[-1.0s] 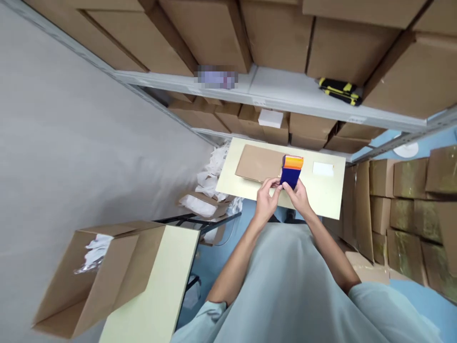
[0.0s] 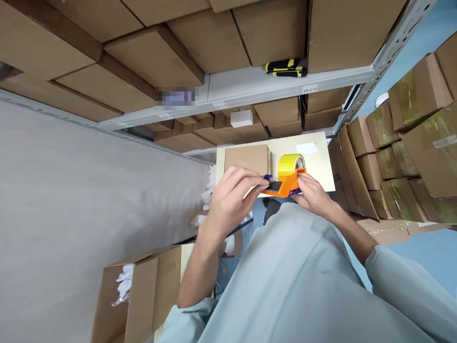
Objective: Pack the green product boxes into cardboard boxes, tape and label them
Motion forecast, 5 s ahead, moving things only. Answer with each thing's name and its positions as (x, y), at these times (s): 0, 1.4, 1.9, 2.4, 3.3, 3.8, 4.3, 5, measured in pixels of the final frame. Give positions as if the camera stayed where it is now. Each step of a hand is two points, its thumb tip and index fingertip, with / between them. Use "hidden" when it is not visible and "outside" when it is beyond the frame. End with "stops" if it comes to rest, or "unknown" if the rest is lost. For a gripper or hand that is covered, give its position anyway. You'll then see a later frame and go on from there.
orange and blue tape dispenser: (287, 177) (282, 174) (284, 174) (279, 184) (285, 148) (280, 147) (261, 177) (284, 163)
left hand: (264, 184)/(268, 185) (257, 174)/(260, 177) (254, 171)/(258, 171) (258, 168)/(254, 169) (258, 171)/(256, 173) (255, 174)/(251, 174) unknown
right hand: (288, 191)/(285, 188) (282, 180)/(289, 177) (285, 182)/(289, 181) (281, 189)/(280, 187) (288, 152)/(287, 150) (284, 151)/(287, 155) (264, 181)/(261, 181) (290, 168)/(288, 168)

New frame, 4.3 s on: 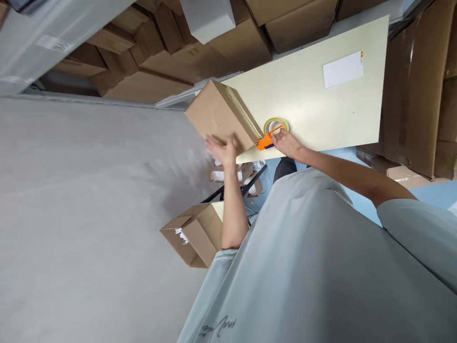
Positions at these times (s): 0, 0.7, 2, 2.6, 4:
orange and blue tape dispenser: (272, 134) (306, 109) (326, 109) (306, 89) outside
small brown cardboard box: (241, 112) (239, 114) (243, 121) (245, 117) (230, 109)
right hand: (277, 140)/(272, 139) (314, 117)/(310, 115) (326, 113)/(328, 117) (307, 98)/(312, 91) unknown

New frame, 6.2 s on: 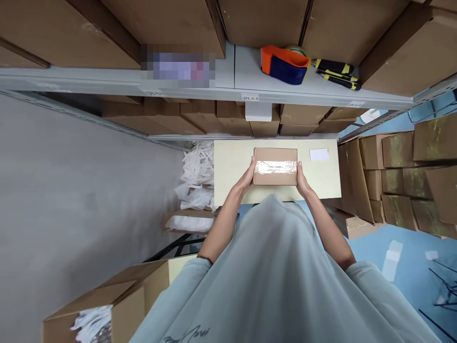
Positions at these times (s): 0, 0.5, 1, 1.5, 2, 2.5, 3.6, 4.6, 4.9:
small brown cardboard box: (276, 167) (274, 166) (270, 166) (252, 166) (271, 170) (272, 178) (276, 166) stops
left hand: (258, 156)/(269, 162) (255, 153)/(266, 161) (304, 173)/(282, 159) (241, 166)/(232, 159) (253, 171)/(252, 173) (254, 181)/(252, 179) unknown
right hand: (299, 160)/(283, 163) (294, 159)/(278, 164) (296, 165)/(287, 167) (277, 167)/(272, 170) (294, 171)/(291, 167) (294, 179)/(294, 176) (305, 181)/(302, 178) (321, 160)/(319, 159) (322, 160)/(320, 159)

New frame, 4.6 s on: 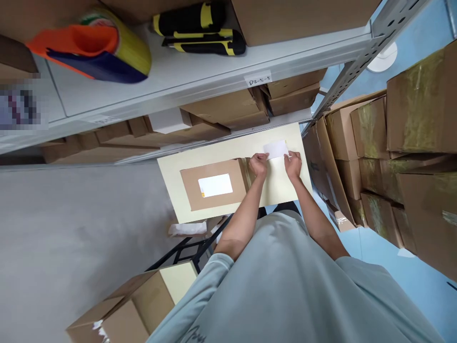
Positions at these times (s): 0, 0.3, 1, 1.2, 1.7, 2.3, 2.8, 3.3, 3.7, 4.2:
white shipping label with yellow corner: (276, 150) (274, 149) (289, 148) (296, 145) (296, 144) (311, 154) (261, 163) (190, 222) (109, 265) (50, 293)
right hand: (286, 155)/(286, 153) (286, 156)/(286, 152) (301, 142)/(299, 144) (308, 139)/(306, 142) (310, 138)/(308, 141) (324, 154)/(320, 157) (260, 188)/(258, 185) (192, 243)/(193, 225) (117, 283)/(131, 252) (50, 315)/(89, 264)

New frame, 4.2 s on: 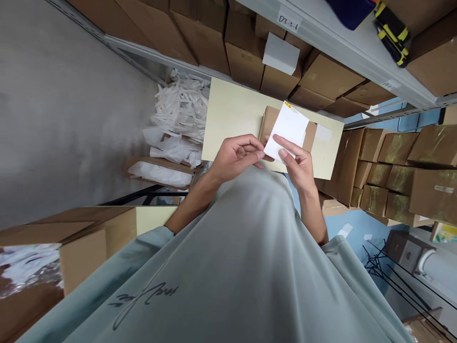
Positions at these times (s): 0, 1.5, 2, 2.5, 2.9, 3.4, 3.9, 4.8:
white shipping label with yellow corner: (287, 133) (299, 163) (306, 143) (296, 139) (293, 145) (294, 149) (292, 136) (291, 136)
right hand: (279, 150)/(267, 133) (312, 171)/(311, 173) (292, 159)/(290, 161) (305, 146)/(298, 144) (309, 145)/(304, 148) (314, 158)/(311, 162) (302, 138)/(302, 142) (302, 140)/(301, 144)

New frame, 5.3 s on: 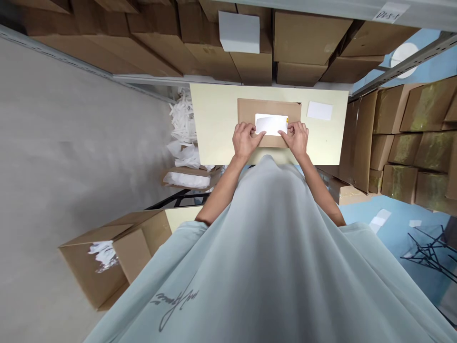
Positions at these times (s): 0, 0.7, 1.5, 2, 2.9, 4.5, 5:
small brown cardboard box: (269, 123) (269, 123) (269, 123) (264, 129) (316, 217) (409, 209) (404, 193)
white shipping label with yellow corner: (271, 124) (270, 122) (270, 125) (267, 128) (334, 212) hidden hidden
left hand: (266, 131)/(256, 134) (277, 131)/(278, 121) (264, 139)/(260, 122) (249, 147)/(236, 133) (308, 206)/(310, 188) (398, 211)/(392, 210) (401, 196)/(396, 196)
right hand: (280, 127)/(286, 130) (278, 127)/(275, 120) (283, 130)/(285, 117) unknown

